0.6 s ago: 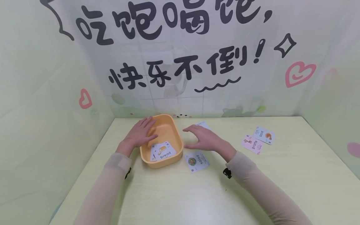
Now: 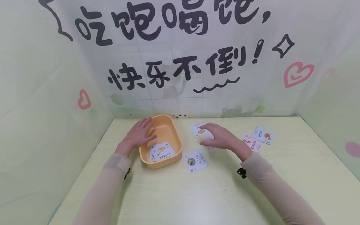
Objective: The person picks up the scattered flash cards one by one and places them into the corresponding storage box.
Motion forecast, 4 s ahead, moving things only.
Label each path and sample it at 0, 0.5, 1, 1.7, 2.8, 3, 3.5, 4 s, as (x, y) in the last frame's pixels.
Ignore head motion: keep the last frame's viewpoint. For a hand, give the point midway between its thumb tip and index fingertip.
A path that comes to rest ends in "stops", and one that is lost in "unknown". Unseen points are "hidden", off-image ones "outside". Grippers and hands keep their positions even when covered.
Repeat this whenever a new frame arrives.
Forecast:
pizza flash card: (263, 136) (263, 136) (263, 136) (263, 136) (263, 135) (263, 135) (261, 135) (252, 130)
right hand: (195, 135) (210, 134) (227, 133) (249, 131) (262, 136) (262, 136) (260, 136) (250, 130)

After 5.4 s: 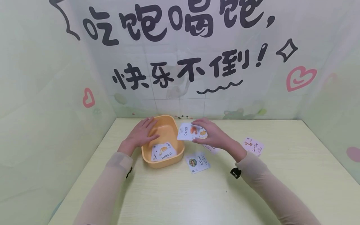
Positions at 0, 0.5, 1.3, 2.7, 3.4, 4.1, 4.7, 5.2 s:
pizza flash card: (188, 132) (173, 144) (166, 150) stops
right hand: (188, 132) (170, 144) (164, 148) (177, 142) (197, 136) (224, 132) (237, 135) (243, 139)

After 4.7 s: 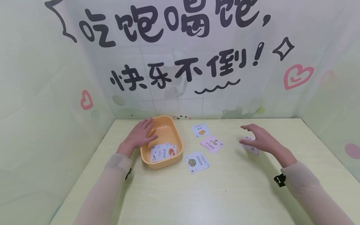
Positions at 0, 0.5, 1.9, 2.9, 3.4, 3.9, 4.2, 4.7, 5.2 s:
pink giraffe flash card: (251, 146) (251, 146) (250, 145) (243, 141) (233, 138) (215, 136) (206, 137) (193, 137) (179, 142)
right hand: (235, 134) (241, 138) (245, 145) (239, 142) (228, 139) (212, 137) (202, 137) (189, 138) (175, 142)

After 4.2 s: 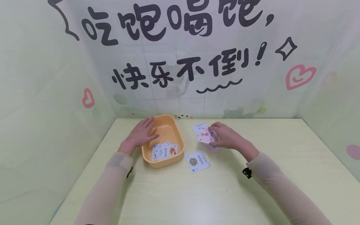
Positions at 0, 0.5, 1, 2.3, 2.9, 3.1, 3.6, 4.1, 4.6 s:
pink giraffe flash card: (208, 136) (195, 136) (181, 141) (166, 150) stops
right hand: (204, 136) (190, 137) (176, 141) (168, 146) (178, 146) (181, 147) (187, 154) (190, 160) (190, 161)

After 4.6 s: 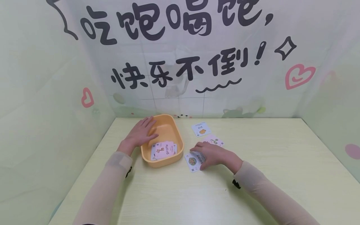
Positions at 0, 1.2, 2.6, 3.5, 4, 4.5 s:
salad flash card: (196, 161) (197, 161) (199, 152) (179, 144) (171, 144) (172, 143)
right hand: (190, 160) (191, 161) (199, 143) (182, 136) (174, 136) (172, 135)

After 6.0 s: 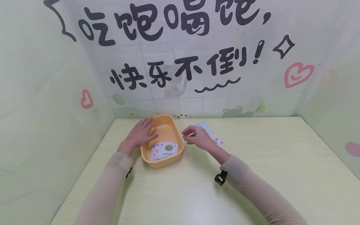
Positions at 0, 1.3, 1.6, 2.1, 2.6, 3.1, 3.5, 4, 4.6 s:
pink snake flash card: (218, 142) (218, 142) (218, 142) (218, 142) (211, 143) stops
right hand: (178, 136) (200, 132) (203, 133) (206, 134) (208, 144) (208, 145) (208, 144) (208, 140) (209, 136)

